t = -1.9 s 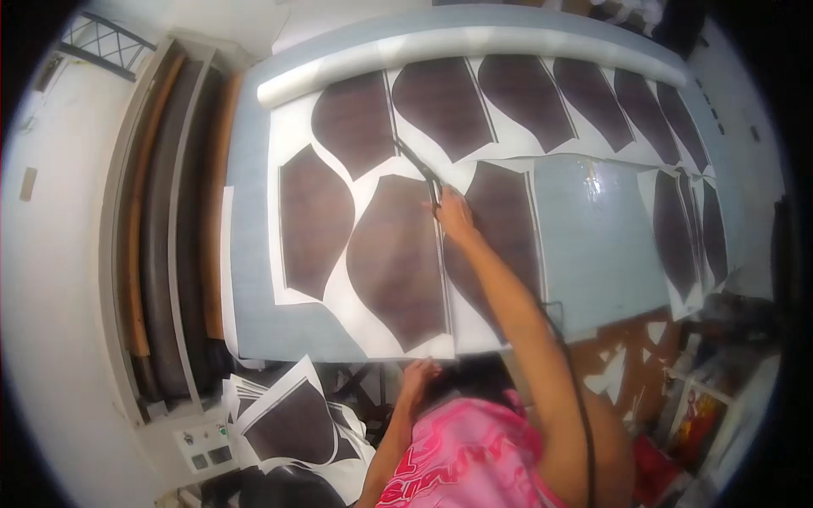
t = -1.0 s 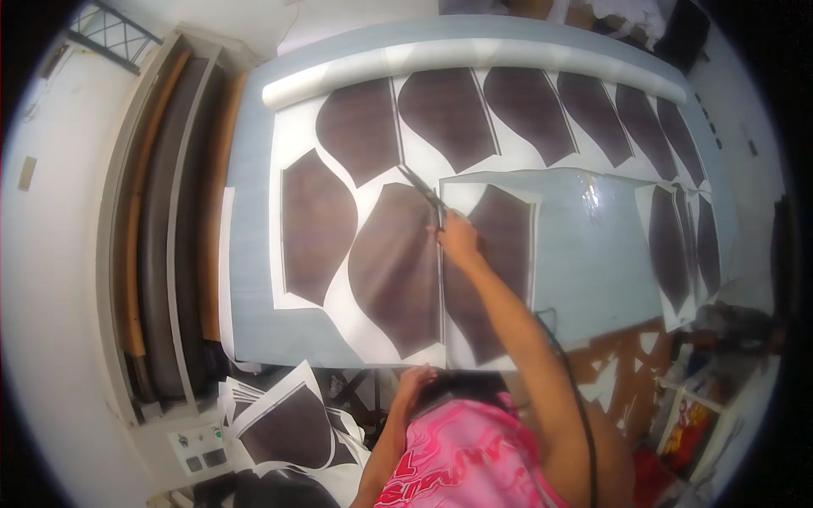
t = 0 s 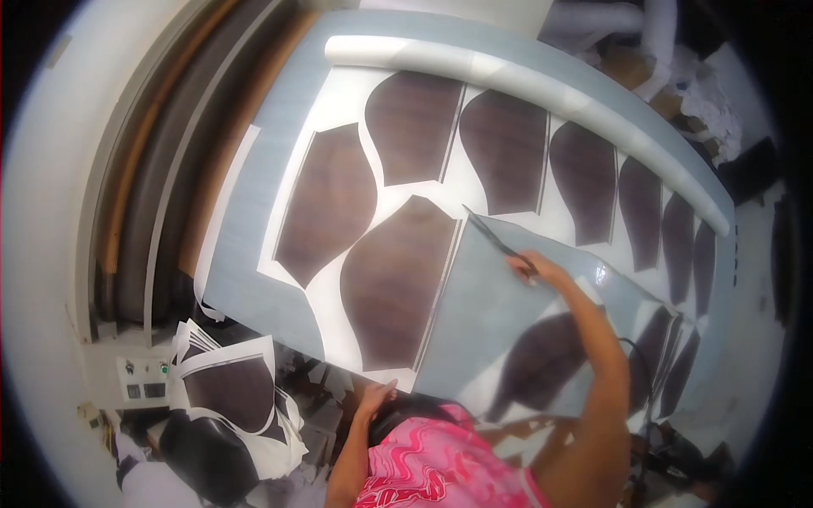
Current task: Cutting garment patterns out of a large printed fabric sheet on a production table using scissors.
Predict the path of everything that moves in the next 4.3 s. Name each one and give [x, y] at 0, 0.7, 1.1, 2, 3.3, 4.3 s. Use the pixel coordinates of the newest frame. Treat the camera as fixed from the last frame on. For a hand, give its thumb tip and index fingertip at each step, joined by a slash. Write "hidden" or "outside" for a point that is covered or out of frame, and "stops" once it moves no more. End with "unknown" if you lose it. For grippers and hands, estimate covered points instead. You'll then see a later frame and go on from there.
large black scissors: [499, 244] [482, 218] [467, 196] [435, 168] [402, 219] [380, 200]
right hand: [507, 259]/[521, 271] [492, 235]/[510, 243] [478, 206]/[496, 211] [456, 177]/[469, 166] [403, 227]/[420, 246] [374, 209]/[384, 227]

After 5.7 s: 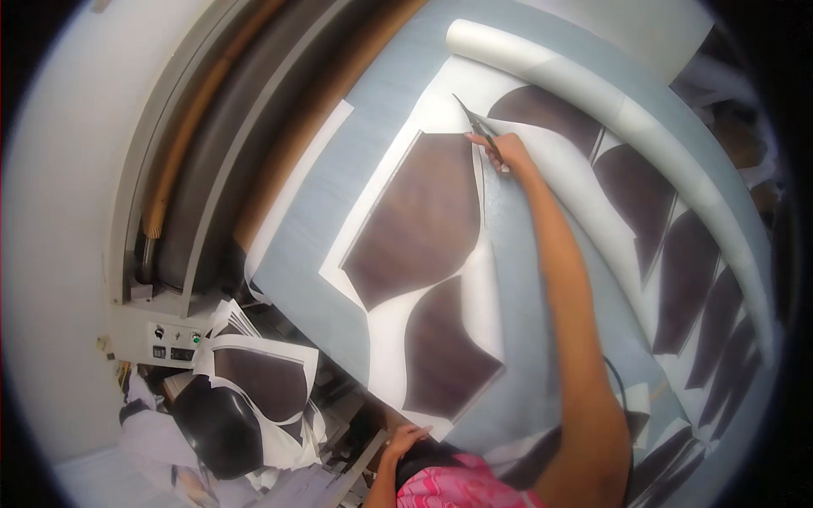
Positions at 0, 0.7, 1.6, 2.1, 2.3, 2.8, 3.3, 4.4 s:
large black scissors: [480, 131] [473, 273] [416, 467] [415, 435] [411, 434] [415, 430] [429, 416] [444, 404]
brown sleeve pattern piece with white border: [445, 349] [465, 346] [510, 385] [513, 389] [513, 384] [509, 394] [502, 419] [497, 420]
brown sleeve pattern piece with wide white border: [417, 216] [405, 232] [428, 272] [440, 265] [435, 259] [432, 265] [433, 280] [427, 282]
left hand: [429, 428]/[427, 435] [444, 447]/[444, 444] [400, 396]/[408, 399] [414, 390]/[419, 395] [414, 381]/[418, 385] [425, 388]/[423, 393] [425, 402]/[412, 413] [425, 403]/[423, 400]
right hand: [470, 137]/[491, 154] [466, 310]/[486, 319] [409, 481]/[411, 491] [397, 447]/[401, 456] [393, 443]/[398, 455] [398, 442]/[399, 453] [416, 425]/[410, 430] [432, 407]/[430, 417]

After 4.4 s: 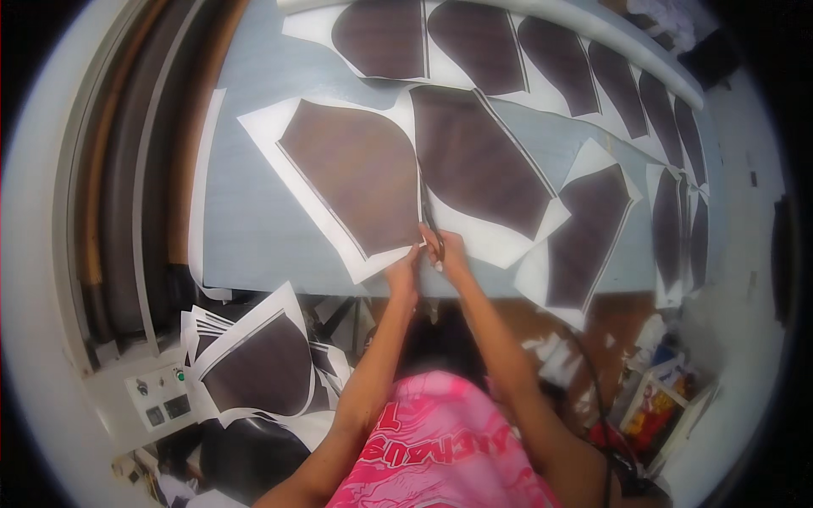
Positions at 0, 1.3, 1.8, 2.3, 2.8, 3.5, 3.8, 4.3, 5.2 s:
large black scissors: [429, 218] [449, 144] [628, 205] [614, 300] [581, 343] [604, 315] [615, 309] [617, 295] [691, 311]
brown sleeve pattern piece with white border: [479, 165] [511, 159] [511, 159] [511, 159] [511, 159] [511, 159] [511, 159] [621, 235] hidden
brown sleeve pattern piece with wide white border: [352, 178] [355, 186] [432, 238] [471, 237] [465, 190] [501, 213] [553, 226] [586, 235] [677, 256]
left hand: [415, 245]/[412, 246] [412, 269]/[416, 273] [412, 348]/[410, 335] [344, 248]/[344, 250] [408, 101]/[408, 105] [477, 119]/[478, 118] [553, 137]/[553, 136] [534, 250]/[508, 241] [647, 283]/[636, 284]
right hand: [421, 227]/[429, 246] [449, 168]/[478, 180] [615, 210]/[620, 234] [600, 307]/[598, 320] [570, 343]/[562, 354] [587, 315]/[590, 320] [599, 310]/[600, 316] [606, 310]/[606, 313] [682, 318]/[682, 315]

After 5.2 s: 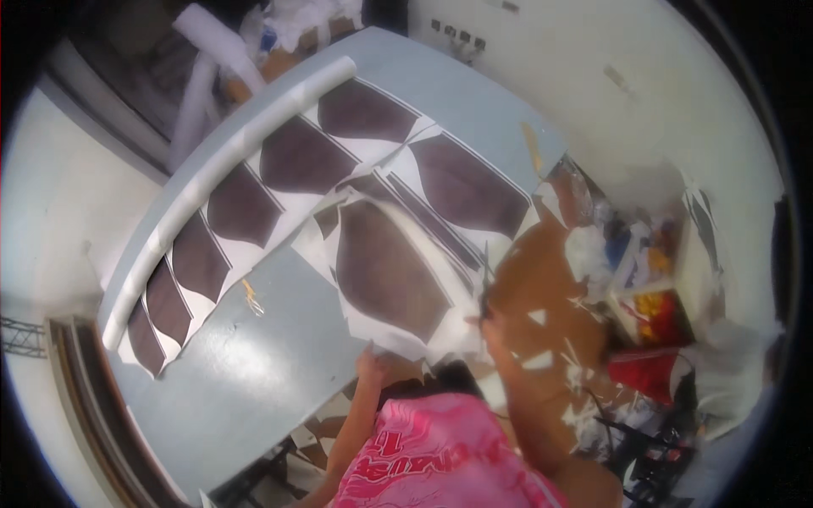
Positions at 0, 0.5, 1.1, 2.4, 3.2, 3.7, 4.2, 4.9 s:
large black scissors: [485, 290] [508, 252] [514, 229] [560, 167] [543, 139] [546, 119] [548, 102] [336, 194]
rolled white sheet printed with brown patterns: [244, 171] [244, 171] [244, 171] [244, 171] [244, 171] [244, 171] [244, 171] [188, 212]
brown sleeve pattern piece with wide white border: [387, 273] [410, 260] [437, 242] [491, 175] [483, 175] [499, 145] [513, 131] [507, 127]
small stack of brown pattern pieces: [413, 210] [371, 223] [389, 214] [487, 116] [474, 120] [473, 109] hidden hidden
dark brown sleeve pattern piece: [467, 187] [467, 187] [467, 187] [467, 187] [512, 131] hidden hidden hidden
left hand: [374, 344]/[374, 351] [395, 307]/[375, 319] [430, 299]/[421, 294] [499, 212]/[484, 218] [505, 222]/[497, 230] [523, 188]/[517, 183] [434, 208]/[431, 216] [232, 297]/[236, 296]
right hand: [469, 321]/[474, 310] [495, 262]/[511, 260] [509, 252]/[519, 246] [554, 173]/[558, 175] [546, 155]/[548, 154] [553, 132]/[555, 130] [549, 108]/[553, 112] [317, 202]/[330, 212]

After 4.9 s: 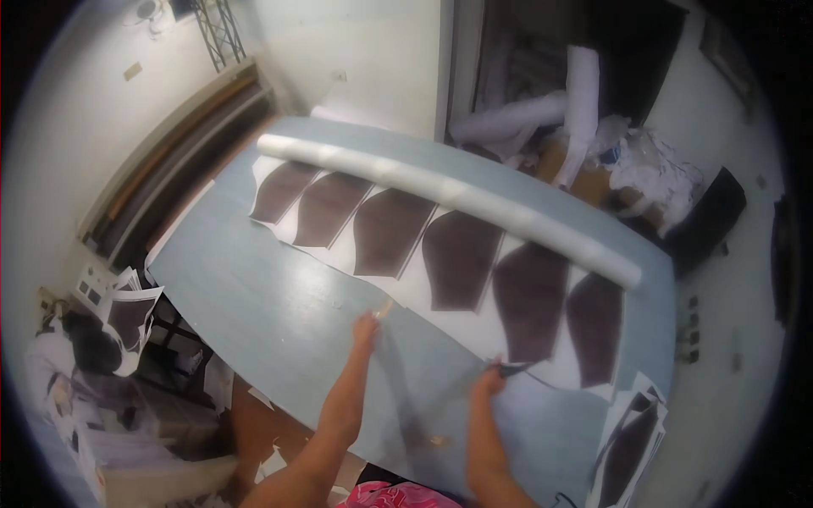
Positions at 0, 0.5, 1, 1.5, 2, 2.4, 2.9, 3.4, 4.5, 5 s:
large black scissors: [513, 370] [503, 368] [484, 403] [466, 478] [459, 503] outside outside hidden hidden hidden
rolled white sheet printed with brown patterns: [432, 222] [438, 226] [442, 252] [421, 286] [403, 306] [396, 326] [430, 357] [460, 328] [481, 255] [453, 284]
left hand: [370, 311]/[372, 314] [392, 283]/[389, 292] [368, 322]/[364, 329] [348, 388]/[347, 386] [338, 430]/[336, 440] [330, 451]/[331, 458] [424, 396]/[418, 367] [473, 277]/[466, 255] [485, 216]/[482, 196] [507, 250]/[505, 228]
right hand: [498, 356]/[493, 370] [483, 357]/[488, 361] [471, 394]/[472, 403] [456, 470]/[458, 471] [441, 499]/[449, 497] outside outside outside unknown

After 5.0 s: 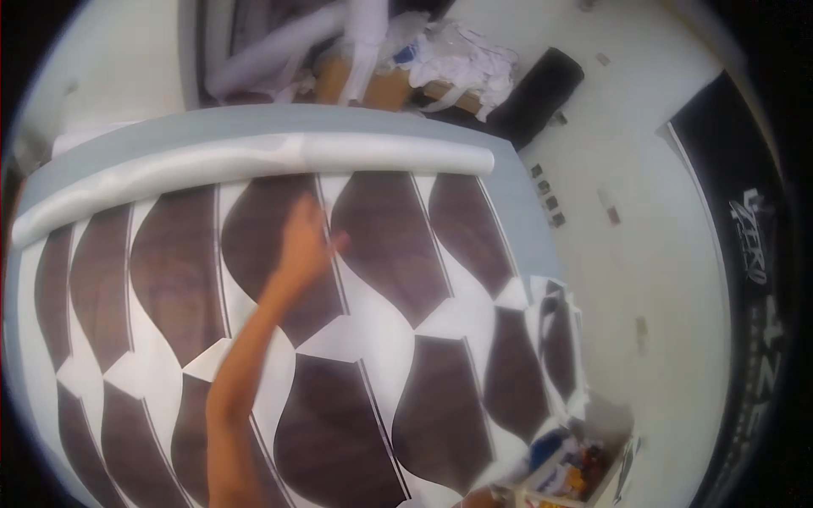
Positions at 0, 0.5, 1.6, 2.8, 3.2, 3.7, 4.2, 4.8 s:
large black scissors: hidden hidden [527, 493] [523, 462] [519, 454] [512, 435] [513, 408] [525, 435]
left hand: [336, 240]/[319, 205] [485, 495]/[477, 476] [503, 475]/[499, 478] [506, 477]/[504, 481] [506, 477]/[501, 482] [507, 477]/[502, 480] [505, 477]/[502, 478] outside/[463, 506]

